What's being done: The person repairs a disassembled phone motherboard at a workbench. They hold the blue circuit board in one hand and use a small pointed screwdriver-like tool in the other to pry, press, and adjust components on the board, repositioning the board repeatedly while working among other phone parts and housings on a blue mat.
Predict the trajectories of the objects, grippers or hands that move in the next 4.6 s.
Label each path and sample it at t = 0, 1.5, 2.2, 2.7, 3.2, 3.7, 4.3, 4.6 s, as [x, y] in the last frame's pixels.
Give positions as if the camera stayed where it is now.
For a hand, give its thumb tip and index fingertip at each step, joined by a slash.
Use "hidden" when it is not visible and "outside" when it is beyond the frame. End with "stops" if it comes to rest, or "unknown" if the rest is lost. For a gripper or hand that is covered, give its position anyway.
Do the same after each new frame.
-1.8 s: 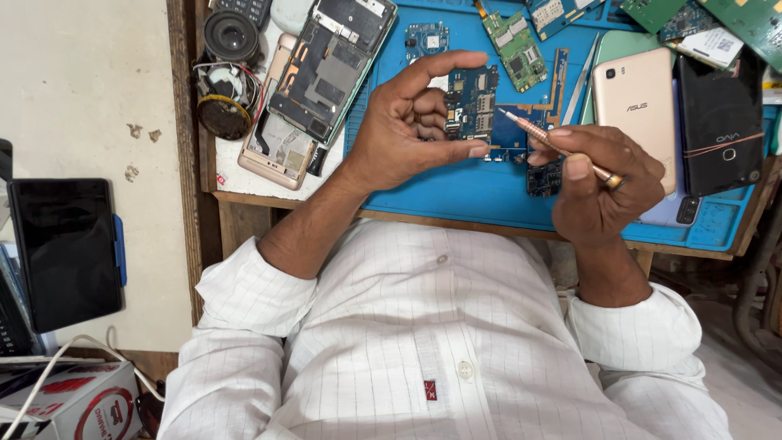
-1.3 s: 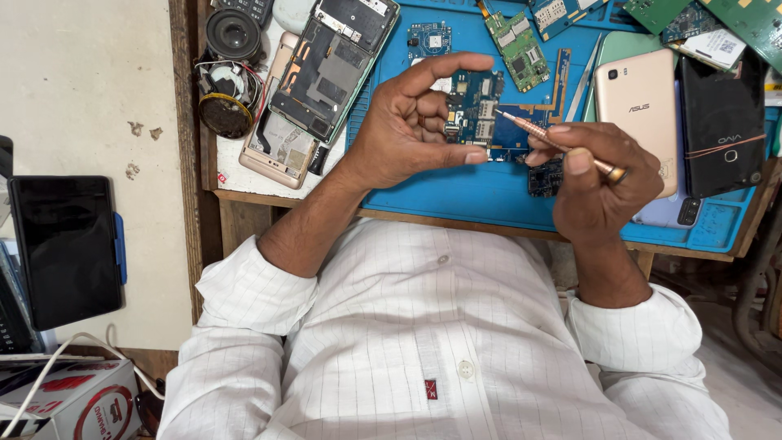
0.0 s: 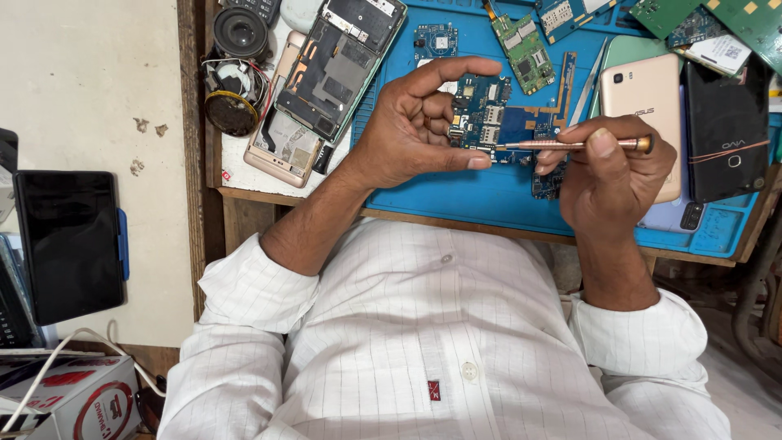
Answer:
blue phone motherboard: [479, 112] [486, 119] [486, 121] [491, 128] [501, 128] [496, 113] [499, 119] [512, 110]
copper precision screwdriver: [572, 145] [556, 149] [544, 174] [582, 114] [555, 115] [566, 100] [560, 98] [576, 90]
left hand: [483, 167]/[486, 73] [491, 170]/[493, 85] [489, 171]/[495, 92] [487, 176]/[514, 89] [479, 145]/[503, 81] [470, 113]/[490, 77] [474, 122]/[492, 79] [470, 115]/[486, 71]
right hand: [602, 139]/[575, 145] [569, 157]/[554, 137] [545, 177]/[537, 156] [580, 135]/[571, 118] [537, 131]/[551, 125] [534, 132]/[558, 102] [509, 153]/[551, 93] [518, 143]/[565, 91]

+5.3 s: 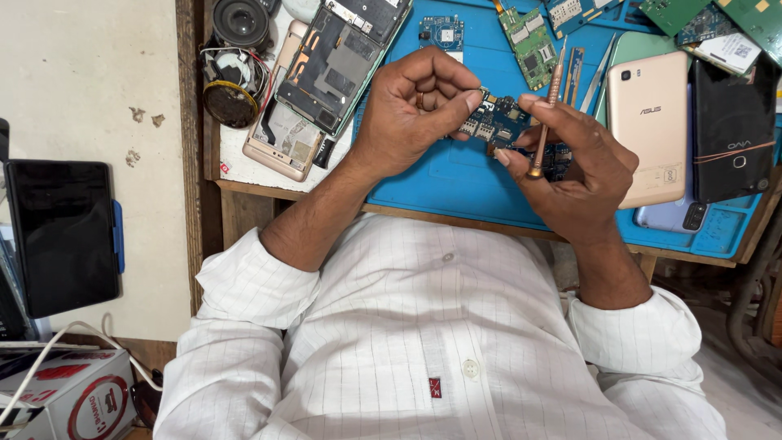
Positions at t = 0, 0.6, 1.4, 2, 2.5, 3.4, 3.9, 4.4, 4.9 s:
blue phone motherboard: [495, 120] [501, 110] [510, 110] [511, 110] [511, 110] [509, 108] [505, 108] stops
copper precision screwdriver: [550, 108] [561, 94] [574, 99] [575, 99] [575, 97] [572, 95] [568, 97] stops
left hand: [471, 99]/[470, 90] [463, 85]/[477, 78] [465, 106]/[476, 76] [465, 108]/[464, 101] [464, 108]/[463, 102] [463, 106]/[459, 101] [464, 98]/[464, 82] stops
right hand: [500, 152]/[535, 106] [511, 146]/[550, 93] [519, 143]/[564, 93] [519, 142]/[564, 91] [522, 140]/[565, 89] [518, 141]/[562, 90] [513, 144]/[559, 92] [506, 145]/[548, 93] [509, 144]/[550, 93]

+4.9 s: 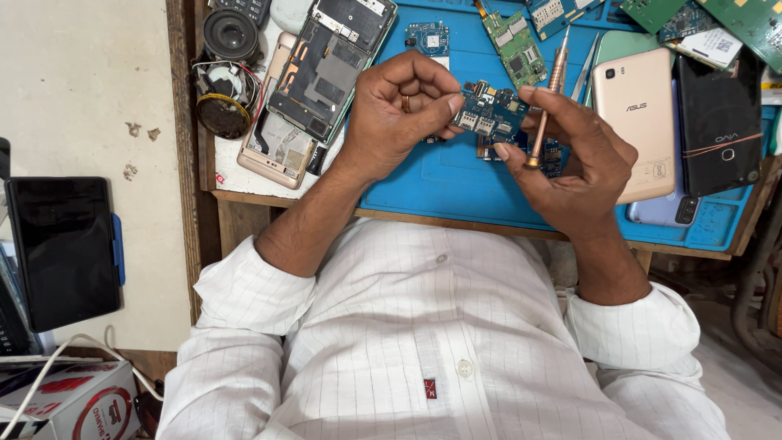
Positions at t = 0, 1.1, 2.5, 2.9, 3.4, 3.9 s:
blue phone motherboard: [491, 112] [494, 111] [475, 125] stops
copper precision screwdriver: [550, 97] [551, 96] [525, 115] [524, 111] [530, 106] [525, 113]
left hand: [455, 100]/[452, 88] [454, 98]/[452, 90] [460, 120]/[455, 92] [457, 109]/[450, 96] [459, 113]/[456, 91] [459, 116]/[454, 99]
right hand: [500, 145]/[538, 93] [503, 145]/[541, 89] [479, 158]/[509, 114] [484, 158]/[516, 104] [492, 158]/[525, 99] [484, 159]/[514, 105]

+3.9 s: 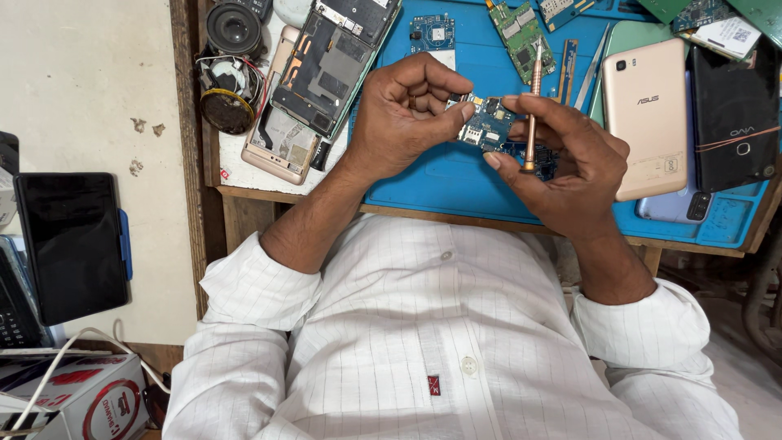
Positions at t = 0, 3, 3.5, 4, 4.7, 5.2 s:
blue phone motherboard: [483, 123] [495, 85] [497, 84] [525, 71] [495, 96] [482, 102]
copper precision screwdriver: [534, 106] [548, 83] [550, 82] [585, 71] [551, 82] [539, 89]
right hand: [491, 154]/[523, 98] [500, 130]/[542, 68] [502, 130]/[542, 70] [527, 117]/[582, 51] [511, 135]/[545, 67] [502, 140]/[535, 73]

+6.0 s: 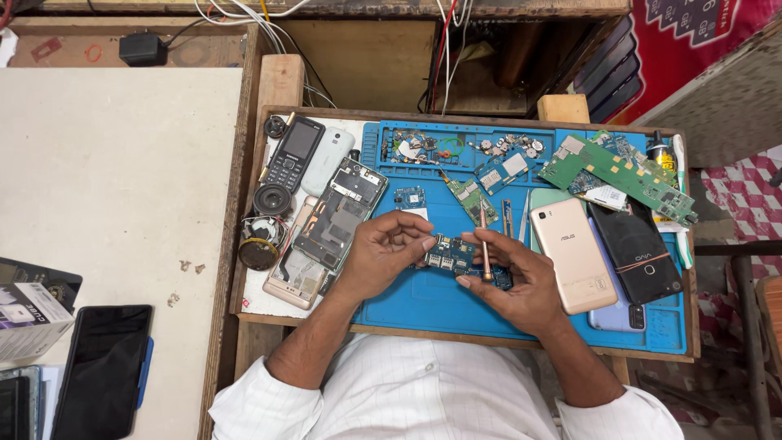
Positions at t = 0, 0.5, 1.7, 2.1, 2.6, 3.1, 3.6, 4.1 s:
copper precision screwdriver: [485, 238] [496, 236] [498, 234] [498, 230] [500, 236] [503, 235] [494, 233] [494, 238]
left hand: [428, 243]/[430, 229] [437, 265]/[436, 227] [433, 262]/[435, 225] [436, 264]/[436, 220] [440, 264]/[440, 221] [446, 279]/[450, 235] stops
right hand: [464, 282]/[478, 230] [469, 276]/[491, 223] [473, 273]/[494, 222] [479, 270]/[495, 221] [483, 265]/[497, 221] [485, 262]/[498, 218] [474, 281]/[492, 220] [473, 281]/[489, 225]

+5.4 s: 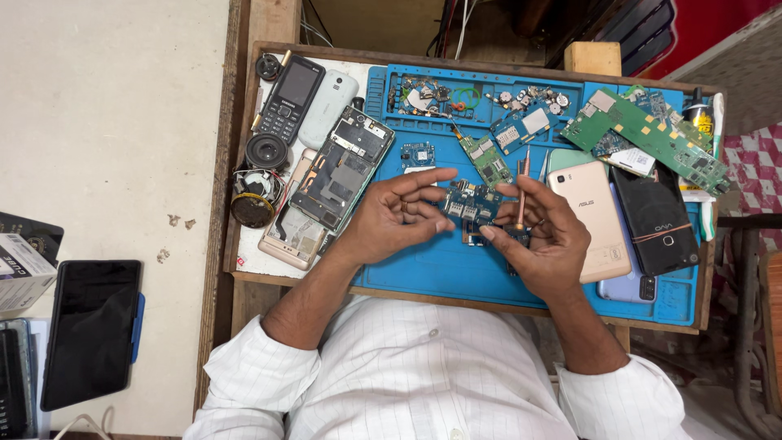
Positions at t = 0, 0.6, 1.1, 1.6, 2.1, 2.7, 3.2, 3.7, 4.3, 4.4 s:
blue phone motherboard: [472, 203] [471, 203] [471, 203] [473, 203] [469, 206] [459, 216] [458, 221] [465, 217] [460, 207] [462, 208]
copper precision screwdriver: [523, 191] [523, 195] [521, 196] [524, 193] [518, 196] [505, 204] [502, 208] [516, 200] [555, 208] [548, 225]
left hand: [442, 227]/[450, 173] [435, 202]/[450, 175] [436, 205]/[448, 171] [435, 205]/[448, 173] [434, 210]/[447, 178] [436, 203]/[445, 172] [441, 212]/[448, 179] [455, 243]/[460, 190] [454, 233]/[454, 183] [455, 233]/[455, 184]
right hand: [488, 233]/[519, 179] [487, 233]/[520, 183] [486, 231]/[518, 183] [488, 232]/[520, 181] [484, 233]/[515, 185] [474, 241]/[500, 194] [475, 245]/[499, 195] [487, 240]/[512, 183] [560, 217]/[553, 200] [557, 222]/[544, 213]

